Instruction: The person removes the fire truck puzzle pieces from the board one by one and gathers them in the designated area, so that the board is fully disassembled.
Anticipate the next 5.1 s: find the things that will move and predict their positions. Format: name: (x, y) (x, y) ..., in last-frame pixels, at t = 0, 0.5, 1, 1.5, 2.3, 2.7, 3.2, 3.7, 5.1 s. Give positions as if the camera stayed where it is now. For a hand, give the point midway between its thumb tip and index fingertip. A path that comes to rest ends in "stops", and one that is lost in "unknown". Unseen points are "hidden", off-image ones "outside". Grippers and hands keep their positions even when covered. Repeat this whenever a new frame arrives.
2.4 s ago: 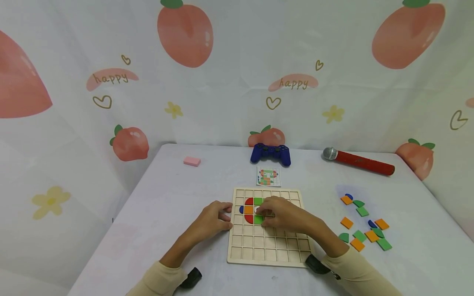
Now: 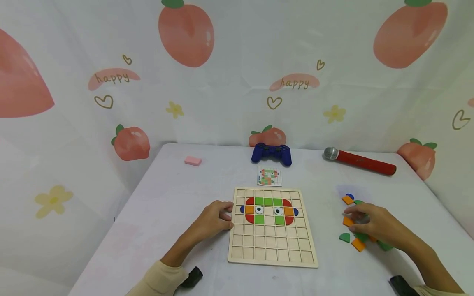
orange square tile: (347, 221) (349, 222) (345, 221) (329, 220) (289, 220) (273, 223) (262, 227) (261, 229) (259, 230)
right hand: (346, 223) (348, 224) (344, 225) (327, 223) (286, 223) (270, 227) (260, 230) (258, 232) (283, 225)

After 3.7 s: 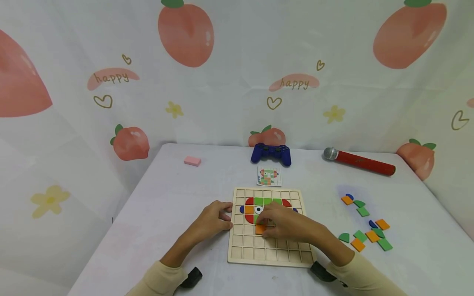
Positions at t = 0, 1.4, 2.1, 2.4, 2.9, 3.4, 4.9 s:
right hand: (258, 233) (283, 225) (324, 206) (332, 203) (341, 203) (344, 203) (344, 208)

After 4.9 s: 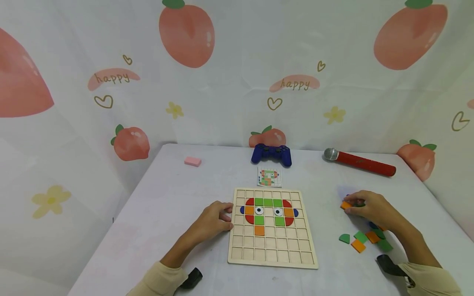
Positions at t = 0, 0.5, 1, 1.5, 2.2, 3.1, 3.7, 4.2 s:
orange square tile: (346, 206) (327, 207) (301, 216) (280, 225) (271, 230) stops
right hand: (345, 208) (326, 211) (298, 218) (276, 228) (267, 235) (268, 234) (279, 228) (314, 216)

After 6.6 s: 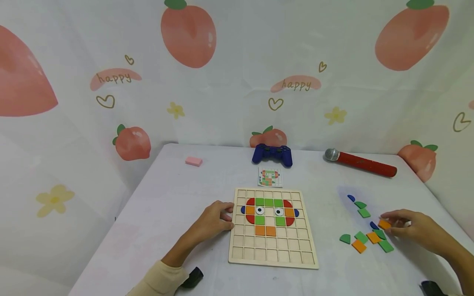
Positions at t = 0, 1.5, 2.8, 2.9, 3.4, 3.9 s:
orange square tile: (384, 224) (296, 226) (271, 241) stops
right hand: (384, 228) (291, 230) (267, 246) (267, 246) (269, 245) (289, 238)

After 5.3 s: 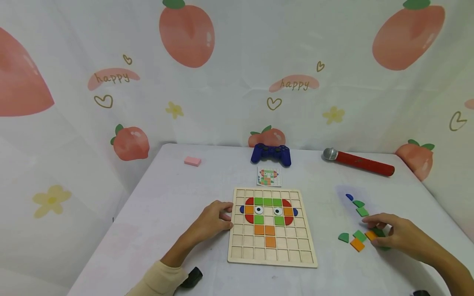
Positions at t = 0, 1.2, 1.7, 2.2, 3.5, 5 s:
orange square tile: (371, 235) (368, 232) (345, 231) (309, 232) (272, 250) (272, 255)
right hand: (366, 233) (366, 234) (342, 234) (306, 236) (265, 257) (295, 244)

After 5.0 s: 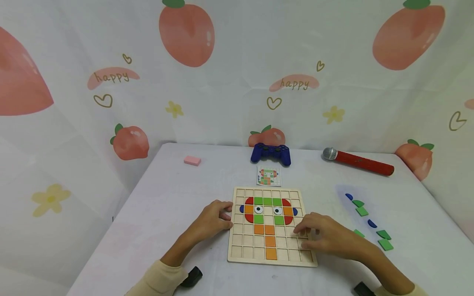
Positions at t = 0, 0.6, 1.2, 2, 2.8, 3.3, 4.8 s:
green square tile: (359, 234) (359, 234) (359, 234) (359, 234) (344, 231) (314, 232) (260, 250)
right hand: (295, 243) (339, 232) (356, 233) (357, 235) (343, 233) (310, 237) (254, 257)

